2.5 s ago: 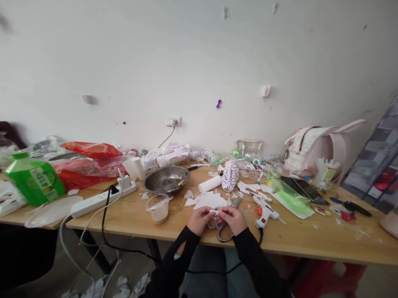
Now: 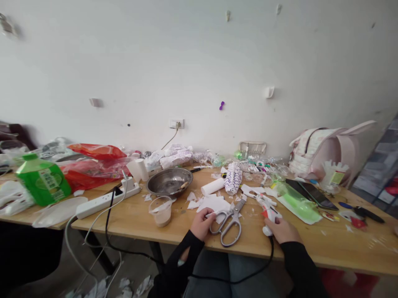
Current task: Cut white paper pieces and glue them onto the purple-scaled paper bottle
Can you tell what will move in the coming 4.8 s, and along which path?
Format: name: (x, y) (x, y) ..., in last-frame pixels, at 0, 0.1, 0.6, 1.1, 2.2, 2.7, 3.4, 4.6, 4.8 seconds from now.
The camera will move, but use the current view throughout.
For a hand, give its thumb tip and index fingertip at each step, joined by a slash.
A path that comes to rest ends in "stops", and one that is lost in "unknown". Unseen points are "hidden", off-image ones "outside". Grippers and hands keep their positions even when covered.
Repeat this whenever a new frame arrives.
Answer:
white hot glue gun: (269, 214) (268, 213) (258, 214) (256, 215) (248, 214) stops
left hand: (218, 213)/(215, 218) (217, 212)/(214, 217) (216, 210)/(213, 215) (215, 209)/(211, 208) (217, 211)/(213, 216) stops
right hand: (263, 219)/(269, 227) (263, 218)/(265, 222) (255, 216)/(254, 218) (245, 218)/(250, 217) (240, 225)/(242, 219) stops

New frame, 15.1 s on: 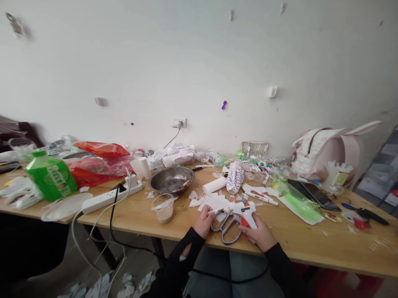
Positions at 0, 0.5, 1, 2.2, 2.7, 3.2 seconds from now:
right hand: (239, 224)/(241, 218) (239, 224)/(241, 218) (238, 224)/(241, 219) (240, 224)/(242, 218) (238, 224)/(242, 218) (246, 217)/(248, 219)

